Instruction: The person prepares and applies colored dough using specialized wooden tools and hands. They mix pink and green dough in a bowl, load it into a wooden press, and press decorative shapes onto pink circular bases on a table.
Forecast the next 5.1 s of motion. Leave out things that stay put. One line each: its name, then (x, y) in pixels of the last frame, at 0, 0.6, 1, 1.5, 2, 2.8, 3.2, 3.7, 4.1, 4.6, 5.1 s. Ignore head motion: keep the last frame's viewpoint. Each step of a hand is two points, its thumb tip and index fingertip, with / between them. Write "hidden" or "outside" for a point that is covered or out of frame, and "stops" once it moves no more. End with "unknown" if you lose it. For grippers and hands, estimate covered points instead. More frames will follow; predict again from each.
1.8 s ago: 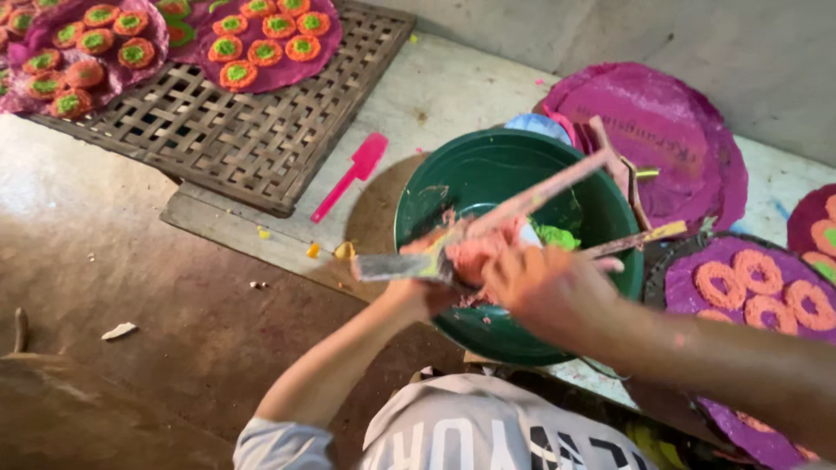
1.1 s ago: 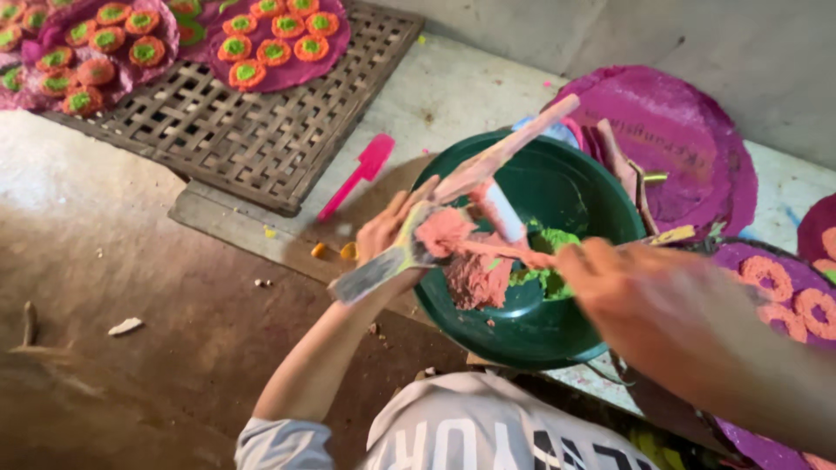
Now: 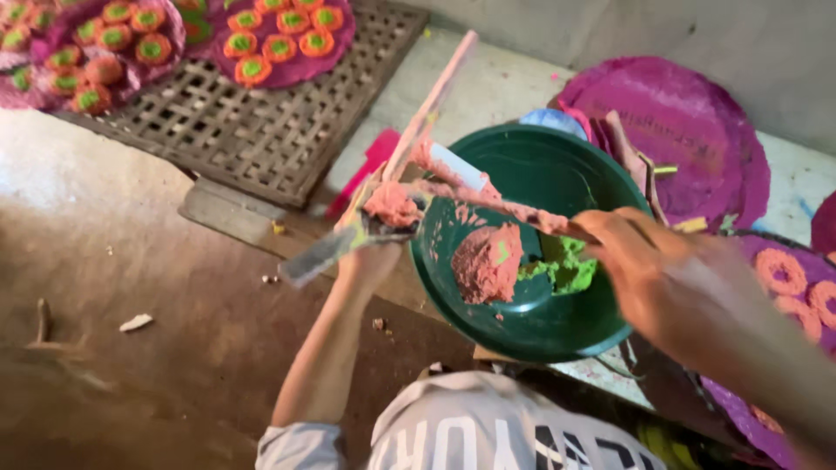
wooden press with brass barrel: (381, 219) (419, 200) (416, 219) (688, 425) outside outside outside outside outside (791, 404) (743, 369)
wooden press plunger with white piston: (421, 137) (442, 106) (469, 107) outside outside outside outside outside outside outside (800, 359)
spatula coated in pink dough: (496, 206) (466, 216) (508, 291) (440, 259) stops
round dark-rimmed tray with purple liner: (784, 300) (784, 300) (784, 300) (784, 300) (784, 300) (770, 359) (743, 335) (771, 332) stops
thin orange ring mold: hidden hidden outside outside outside outside outside (734, 381) (738, 380) (726, 376) (714, 371)
left hand: (419, 212)/(408, 175) (430, 194)/(411, 153) (441, 231)/(444, 200) (718, 443)/(722, 421) outside (617, 357)/(600, 311) (653, 234)/(670, 220) (684, 387)/(697, 378) (700, 372)/(724, 348) (745, 312)/(781, 291) (657, 265)/(687, 262)
right hand: (587, 259)/(558, 230) (502, 259)/(497, 234) (538, 297)/(536, 239) outside outside outside outside outside outside outside outside/(808, 427)

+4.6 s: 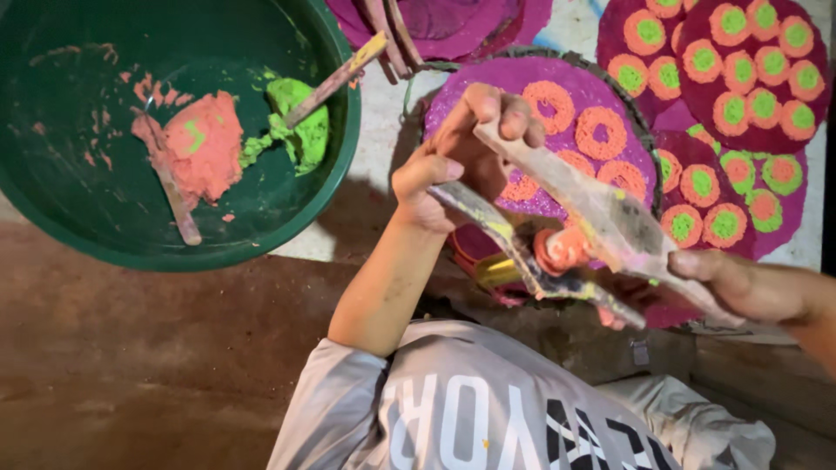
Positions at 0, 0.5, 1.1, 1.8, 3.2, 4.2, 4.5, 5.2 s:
wooden press with brass barrel: (536, 255) (491, 228) (488, 203) (624, 205) (581, 227) (537, 231) (629, 231) (724, 156)
wooden press plunger with white piston: (607, 228) (544, 202) (529, 181) (709, 202) (627, 206) (572, 211) (680, 212) (793, 153)
thin orange ring mold: (486, 237) (478, 234) (478, 234) (479, 229) (525, 239) (525, 239) (525, 239) (397, 181)
left hand: (445, 168)/(483, 128) (370, 124)/(409, 110) (378, 92)/(412, 93) (470, 264)/(496, 173) (497, 102)/(536, 117) (465, 126)/(482, 141) (540, 187)/(557, 161) (441, 255)/(411, 158)
right hand: (665, 254)/(611, 279) (602, 220)/(576, 264) (578, 213)/(567, 249) (754, 263)/(675, 226) (660, 232)/(642, 286) (612, 230)/(626, 288) (724, 250)/(698, 285) (780, 236)/(699, 205)

